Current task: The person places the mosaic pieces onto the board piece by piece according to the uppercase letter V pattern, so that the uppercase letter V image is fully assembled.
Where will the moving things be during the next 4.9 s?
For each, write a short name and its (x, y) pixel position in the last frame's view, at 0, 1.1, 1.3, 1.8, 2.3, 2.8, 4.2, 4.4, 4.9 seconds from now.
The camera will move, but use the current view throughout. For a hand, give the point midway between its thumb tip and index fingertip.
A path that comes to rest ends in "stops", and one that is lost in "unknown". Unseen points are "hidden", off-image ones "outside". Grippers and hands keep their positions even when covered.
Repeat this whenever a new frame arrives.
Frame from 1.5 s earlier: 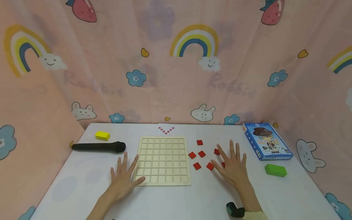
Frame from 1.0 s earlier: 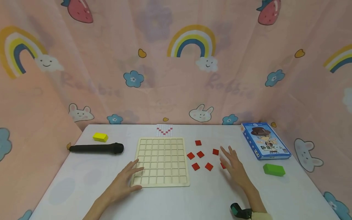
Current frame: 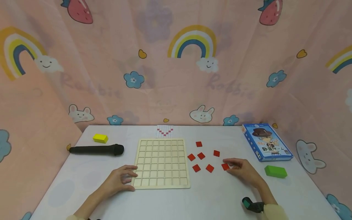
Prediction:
red square mosaic tile: (225, 166) (227, 166) (227, 166) (224, 166) (217, 165) (206, 165) (173, 173) (170, 172) (164, 173)
right hand: (229, 164) (233, 163) (233, 163) (231, 164) (224, 162) (212, 163) (179, 171) (176, 171) (171, 172)

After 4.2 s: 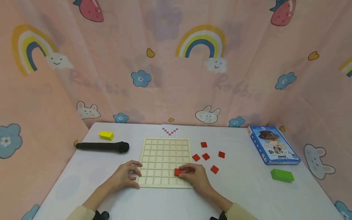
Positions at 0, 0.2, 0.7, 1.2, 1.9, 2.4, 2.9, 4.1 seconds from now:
red square mosaic tile: (178, 172) (175, 172) (169, 172) (168, 173) stops
right hand: (184, 171) (181, 171) (175, 171) (174, 170) (180, 169) (206, 167) (224, 168) (220, 167)

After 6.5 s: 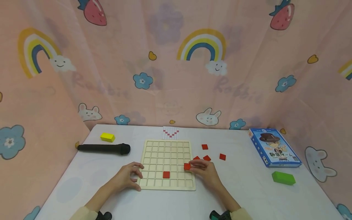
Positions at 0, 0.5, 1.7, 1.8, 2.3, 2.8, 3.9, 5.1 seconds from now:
red square mosaic tile: (188, 167) (175, 168) (163, 167) (163, 167) (161, 167) stops
right hand: (195, 164) (182, 165) (169, 165) (169, 165) (169, 165) (168, 164) (200, 160) (209, 169)

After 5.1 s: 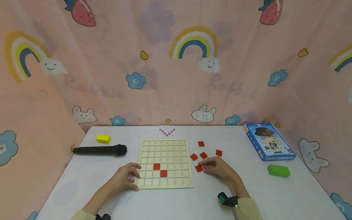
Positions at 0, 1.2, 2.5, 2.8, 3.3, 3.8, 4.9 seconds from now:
red square mosaic tile: (199, 168) (200, 166) (184, 160) (179, 159) (172, 159) (158, 159) (151, 160)
right hand: (206, 166) (207, 164) (191, 158) (187, 157) (179, 157) (165, 157) (158, 158)

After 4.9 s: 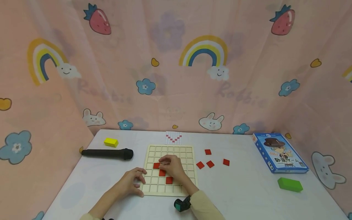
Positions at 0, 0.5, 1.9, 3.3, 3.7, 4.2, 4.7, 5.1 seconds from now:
red square mosaic tile: (226, 162) (226, 162) (226, 161) (222, 159) (213, 159) (200, 157) (187, 156) (175, 156)
right hand: (164, 163) (171, 162) (232, 161) (230, 158) (221, 157) (209, 155) (194, 154) (183, 154)

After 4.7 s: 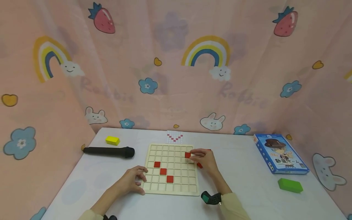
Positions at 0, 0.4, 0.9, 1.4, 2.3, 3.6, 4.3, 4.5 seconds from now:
red square mosaic tile: (188, 155) (176, 155) (164, 159) (156, 158) (151, 158) stops
right hand: (195, 154) (184, 153) (171, 156) (163, 156) (163, 154) (216, 150) (218, 153) (217, 154)

